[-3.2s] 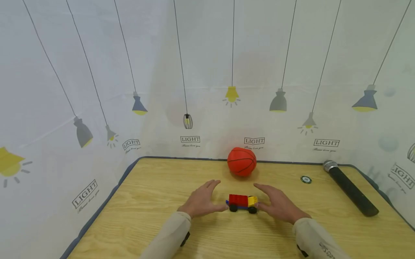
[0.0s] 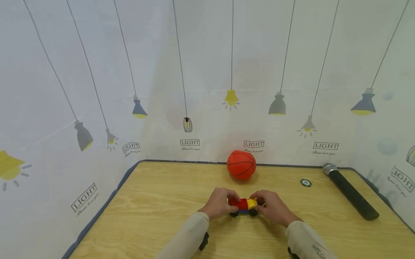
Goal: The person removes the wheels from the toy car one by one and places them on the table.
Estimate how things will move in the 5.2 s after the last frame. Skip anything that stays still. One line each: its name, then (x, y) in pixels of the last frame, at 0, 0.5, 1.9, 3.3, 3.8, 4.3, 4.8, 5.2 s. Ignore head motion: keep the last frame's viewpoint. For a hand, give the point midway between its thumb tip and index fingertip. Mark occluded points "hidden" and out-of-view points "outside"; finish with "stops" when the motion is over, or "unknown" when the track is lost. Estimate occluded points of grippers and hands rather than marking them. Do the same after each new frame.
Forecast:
red, yellow and blue toy car: (243, 206) (243, 203) (241, 197) (237, 199) stops
small black toy wheel: (253, 212) (254, 208) (250, 195) (245, 188) stops
small black toy wheel: (234, 214) (235, 214) (235, 208) stops
left hand: (239, 201) (243, 198) (240, 191) (242, 184) stops
right hand: (251, 199) (250, 196) (253, 183) (240, 185) stops

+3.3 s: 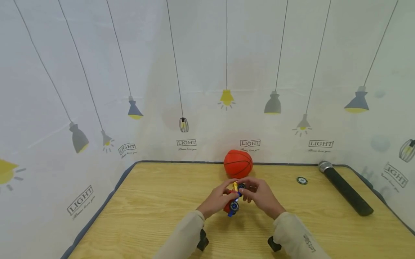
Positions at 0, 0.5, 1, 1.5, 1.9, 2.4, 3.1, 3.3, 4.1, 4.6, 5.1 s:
red, yellow and blue toy car: (234, 199) (233, 198) (233, 198) (233, 199) (232, 198) (230, 200) (230, 201) (229, 200) (222, 199) stops
small black toy wheel: (242, 187) (241, 185) (241, 185) (241, 185) (241, 186) (240, 187) (248, 183) (252, 181) (271, 183) (275, 184) (276, 188)
small black toy wheel: (234, 206) (233, 205) (234, 205) (233, 205) (231, 205) (230, 206) (230, 209) (230, 208) (224, 206) stops
left hand: (238, 183) (238, 182) (239, 181) (239, 181) (239, 181) (237, 183) (236, 186) (235, 185) (227, 182) stops
right hand: (237, 184) (235, 182) (235, 182) (235, 183) (235, 183) (233, 185) (241, 180) (246, 178) (265, 178) (271, 179) (274, 183)

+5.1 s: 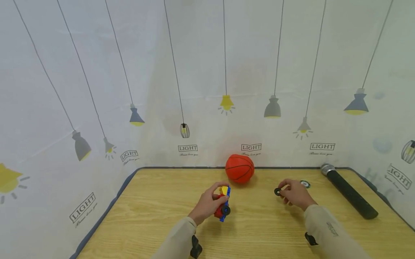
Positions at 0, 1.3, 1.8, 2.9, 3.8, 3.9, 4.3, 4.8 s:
small black toy wheel: (226, 211) (227, 209) (226, 209) (225, 207) (226, 204) (226, 203) (229, 204) (228, 200)
left hand: (228, 187) (229, 186) (228, 186) (227, 184) (222, 181) (222, 181) (223, 183) (221, 179)
right hand: (277, 187) (279, 189) (282, 188) (269, 184) (242, 194) (239, 194) (233, 197) (230, 194)

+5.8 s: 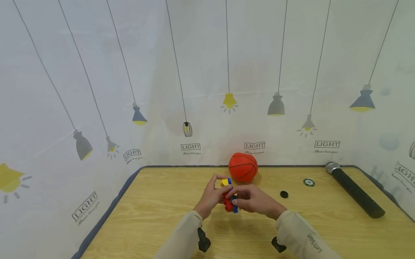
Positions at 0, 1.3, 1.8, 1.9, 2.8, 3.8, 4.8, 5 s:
red, yellow and blue toy car: (229, 195) (230, 199) (230, 199) (230, 199) (222, 202) (218, 200) (211, 199) (213, 200)
small black toy wheel: (234, 200) (234, 204) (234, 205) (234, 205) (246, 198) (274, 194) (291, 194) (293, 194)
small black toy wheel: hidden hidden hidden hidden (227, 195) (223, 192) (216, 191) (219, 193)
left hand: (228, 178) (231, 182) (233, 181) (233, 181) (225, 184) (221, 182) (214, 180) (217, 183)
right hand: (229, 196) (227, 202) (227, 202) (227, 203) (239, 197) (266, 191) (287, 189) (289, 189)

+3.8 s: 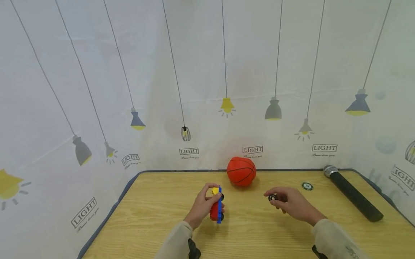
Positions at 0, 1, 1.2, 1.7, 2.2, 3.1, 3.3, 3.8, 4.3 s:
small black toy wheel: (272, 198) (289, 197) stops
right hand: (264, 195) (285, 193) (288, 193) (290, 191) (291, 192) (293, 192) (294, 191) (292, 184) (275, 179)

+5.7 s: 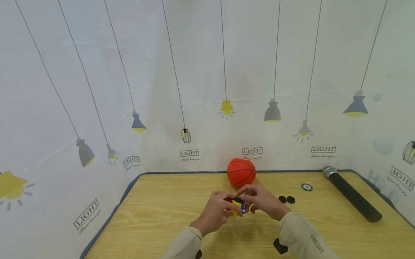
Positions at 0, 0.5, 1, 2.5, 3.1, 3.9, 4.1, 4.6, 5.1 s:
red, yellow and blue toy car: (237, 205) (237, 199) (236, 199) (234, 203) (233, 205) (230, 205) (228, 204) (220, 207) (217, 208)
small black toy wheel: (238, 200) (240, 202) (240, 205) (240, 209) (238, 211) (234, 211) (232, 211) (245, 205) (268, 203)
left hand: (238, 210) (229, 203) (229, 185) (235, 186) (235, 187) (232, 187) (231, 185) (223, 187) (221, 190)
right hand: (238, 192) (238, 190) (237, 194) (233, 205) (230, 209) (226, 211) (225, 210) (236, 204) (259, 199)

